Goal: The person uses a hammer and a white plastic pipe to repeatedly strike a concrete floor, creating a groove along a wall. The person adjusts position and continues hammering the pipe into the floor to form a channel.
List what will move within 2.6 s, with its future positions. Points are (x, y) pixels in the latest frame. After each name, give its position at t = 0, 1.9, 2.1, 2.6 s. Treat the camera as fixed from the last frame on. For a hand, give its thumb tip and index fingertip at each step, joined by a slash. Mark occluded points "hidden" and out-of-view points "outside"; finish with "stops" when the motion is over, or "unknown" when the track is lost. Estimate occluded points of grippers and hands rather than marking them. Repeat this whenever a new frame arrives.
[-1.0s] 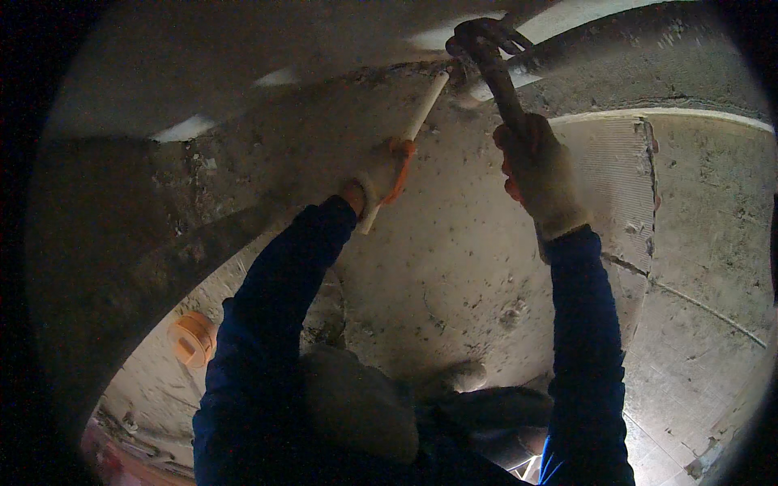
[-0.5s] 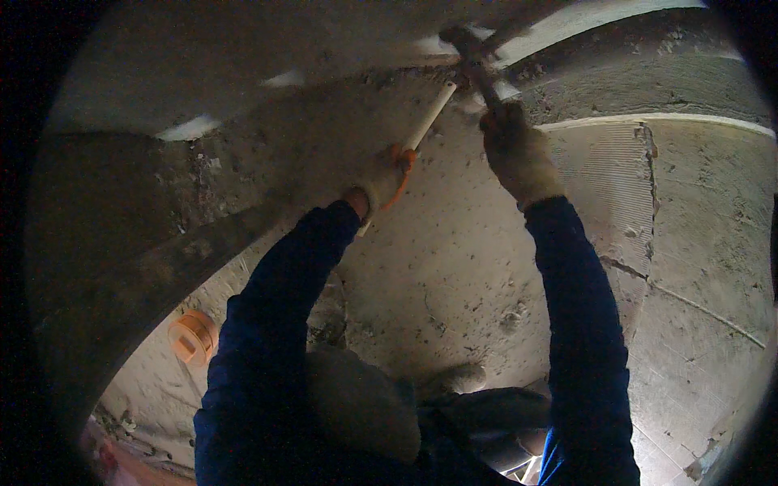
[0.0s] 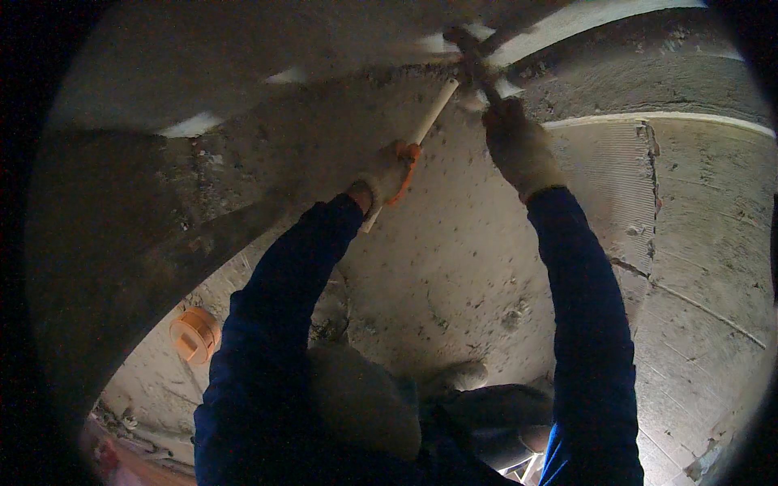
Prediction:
claw hammer: (487, 87) (483, 119) (506, 187) (509, 206)
white plastic pipe: (411, 149) (417, 163) (437, 166) (421, 166)
left hand: (408, 147)/(412, 158) (423, 164)/(425, 173) (446, 173)/(443, 181) (428, 159)/(430, 182)
right hand: (488, 122)/(499, 115) (490, 151)/(497, 155) (505, 209)/(507, 215) (504, 227)/(507, 227)

